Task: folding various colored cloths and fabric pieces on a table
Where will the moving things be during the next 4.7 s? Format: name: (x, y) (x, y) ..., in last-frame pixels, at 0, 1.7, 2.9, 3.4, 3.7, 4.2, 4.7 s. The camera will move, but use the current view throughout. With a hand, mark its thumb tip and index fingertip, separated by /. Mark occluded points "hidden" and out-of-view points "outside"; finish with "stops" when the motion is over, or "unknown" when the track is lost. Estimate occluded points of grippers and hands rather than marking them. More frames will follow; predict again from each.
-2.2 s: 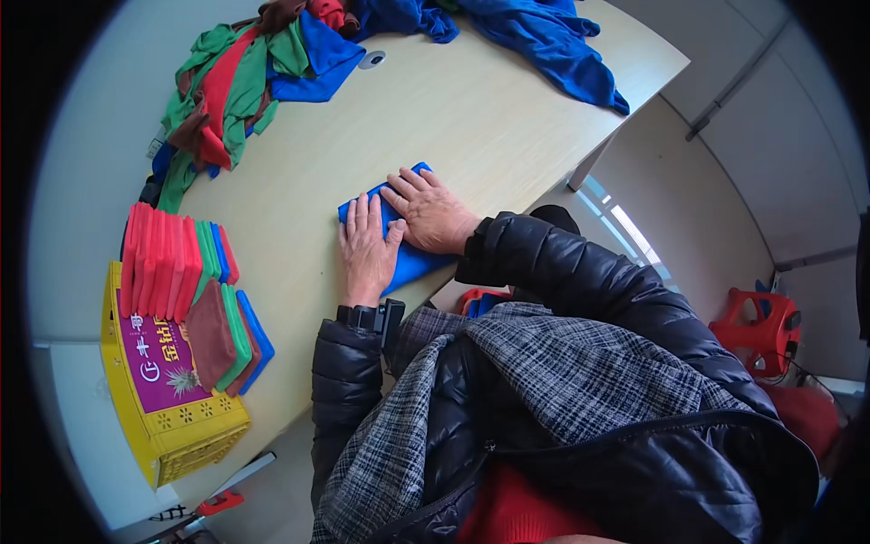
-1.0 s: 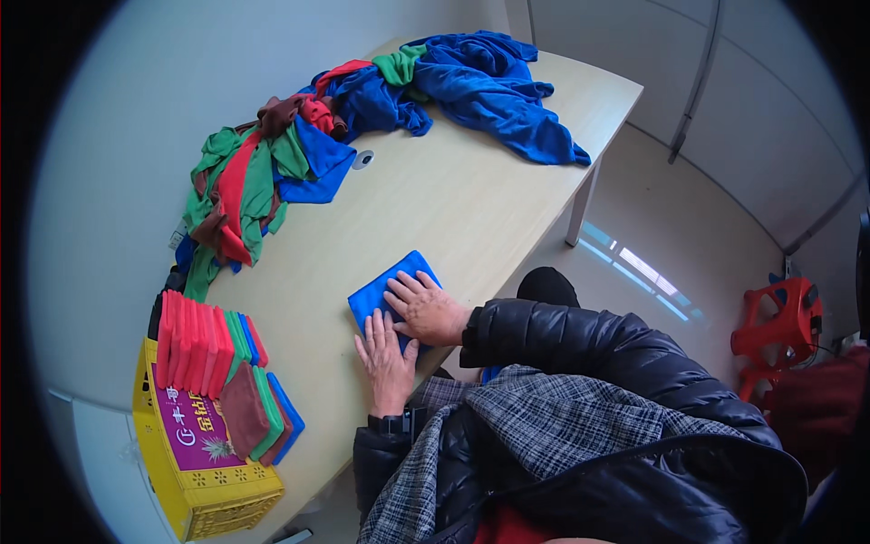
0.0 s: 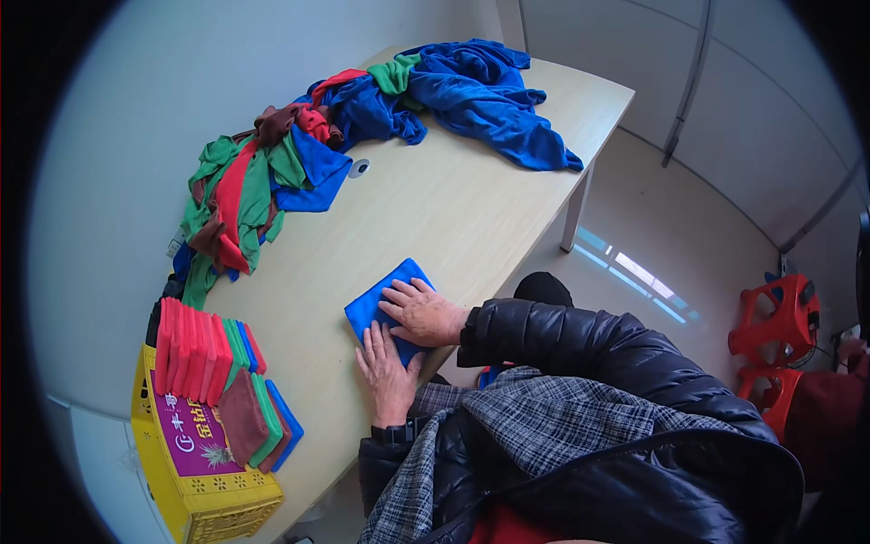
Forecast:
left hand: (421, 353)/(382, 325) (406, 336)/(371, 315) (396, 335)/(369, 310) (397, 329)/(369, 310) (396, 327)/(367, 309) (403, 348)/(370, 328) (403, 348)/(370, 328)
right hand: (393, 334)/(382, 301) (393, 321)/(377, 298) (390, 321)/(380, 291) (394, 329)/(379, 303) (391, 328)/(375, 301) (389, 346)/(372, 318) unknown

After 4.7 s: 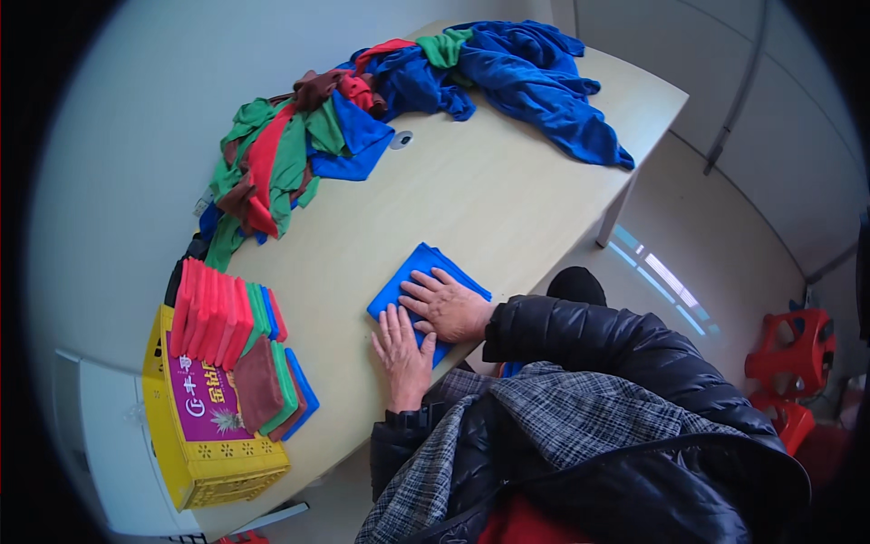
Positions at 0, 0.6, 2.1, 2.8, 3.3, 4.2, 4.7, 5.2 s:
folded blue cloth: (428, 302) (428, 304) (445, 301) (443, 301) (442, 300) (435, 304) (422, 347) (311, 410)
left hand: (435, 332)/(402, 308) (438, 335)/(401, 310) (446, 303)/(419, 276) (449, 291)/(423, 263) (432, 289)/(404, 269) (457, 332)/(421, 302) (434, 392)/(440, 380) (280, 426)/(283, 409)

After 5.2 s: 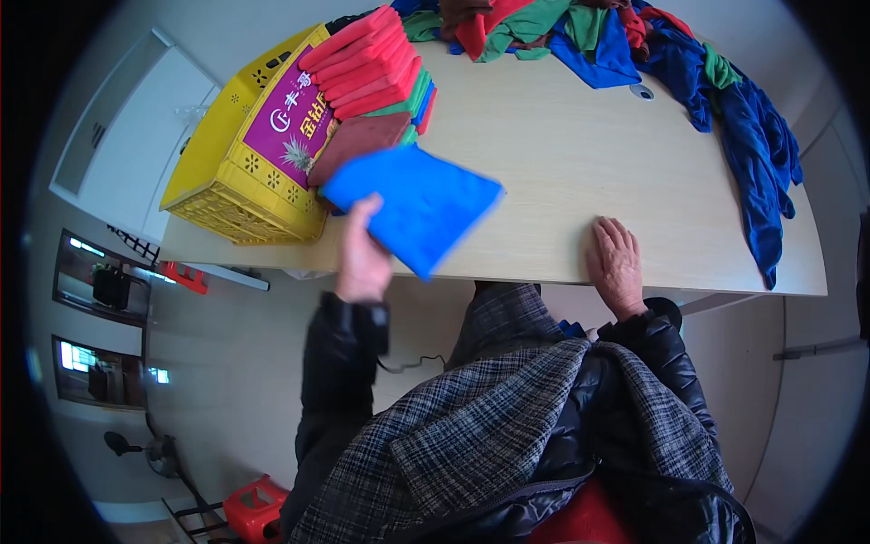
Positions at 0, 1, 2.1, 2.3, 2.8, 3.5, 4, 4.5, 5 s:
folded blue cloth: (412, 204) (350, 140) (361, 142) (359, 142) (354, 145) (356, 139) (354, 138) (355, 145) (359, 139)
left hand: (371, 193)/(380, 183) (326, 149)/(335, 156) (320, 163)/(320, 172) (321, 164)/(319, 171) (379, 193)/(368, 150) (373, 191)/(366, 151) (362, 183)/(367, 141) (364, 191)/(370, 151) (434, 167)/(435, 128)

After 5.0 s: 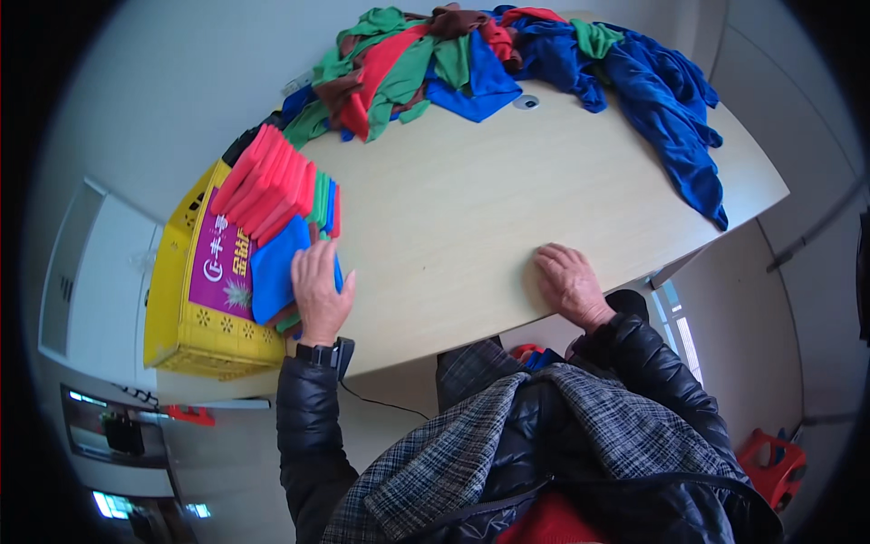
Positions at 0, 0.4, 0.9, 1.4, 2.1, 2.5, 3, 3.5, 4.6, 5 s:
blue microfiber towel: (478, 86) (478, 86) (477, 84) (527, 162) (556, 231) (558, 237) (541, 127) (608, 165) (495, 229) (523, 197)
green cloth: (453, 61) (453, 61) (453, 61) (485, 117) (499, 169) (492, 158) (436, 36) (530, 98) stops
left hand: (349, 272)/(334, 239) (448, 165)/(443, 152) (470, 119)/(466, 119) (519, 232)/(512, 230) (548, 258)/(545, 240) (473, 190)/(475, 174) outside (586, 148)/(582, 133) (441, 249)/(429, 253) (448, 156)/(435, 160)
right hand: (547, 282)/(542, 255) (621, 245)/(627, 216) (616, 246)/(625, 216) (618, 245)/(628, 216) (584, 246)/(584, 229) (614, 245)/(615, 239) (601, 243)/(603, 241) (601, 249)/(603, 246) (576, 254)/(583, 254) (642, 193)/(634, 194)

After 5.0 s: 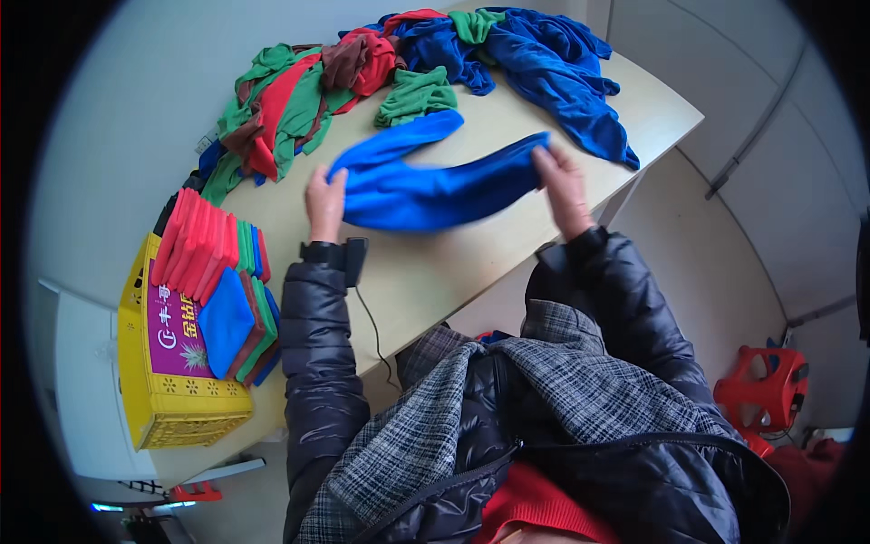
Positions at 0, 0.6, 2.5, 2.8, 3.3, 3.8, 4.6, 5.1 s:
blue microfiber towel: (419, 190) (410, 294) (432, 250) (430, 230) (447, 264) (438, 239) (424, 210) (436, 217)
left hand: (345, 172)/(335, 179) (331, 301)/(320, 310) (291, 304)/(300, 298) (259, 286)/(262, 276) (277, 321)/(284, 314) (256, 251)/(259, 247) (283, 296)/(286, 296) (307, 320)/(309, 327)
right hand: (534, 153)/(527, 157) (537, 248)/(532, 258) (551, 176)/(555, 166) (582, 142)/(576, 148) (568, 281)/(565, 280) (597, 184)/(589, 179) (587, 160)/(589, 150) (608, 199)/(606, 203)

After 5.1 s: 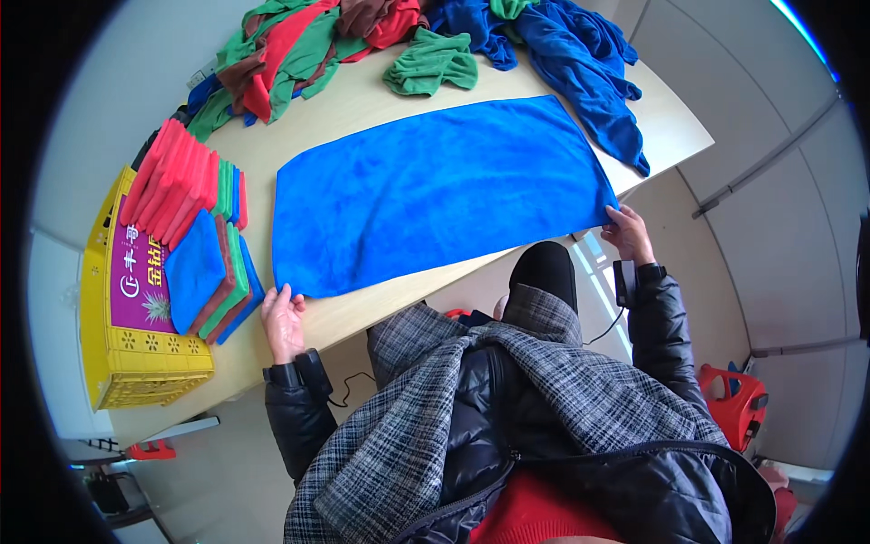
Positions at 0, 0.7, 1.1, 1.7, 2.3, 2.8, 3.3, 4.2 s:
blue microfiber towel: (438, 190) (436, 211) (432, 219) (437, 224) (440, 186) (426, 162) (437, 153) (461, 71)
left hand: (284, 281)/(285, 288) (334, 174)/(331, 181) (407, 203)/(401, 199) (409, 207)/(412, 198) (414, 300)/(407, 292) (188, 195)/(182, 173) (198, 190)/(190, 175) (257, 60)/(247, 62)
right hand: (608, 205)/(605, 208) (459, 108)/(450, 89) (418, 205)/(400, 184) (423, 212)/(399, 194) (470, 79)/(455, 72) outside (601, 23)/(574, 18) (582, 72)/(575, 56)

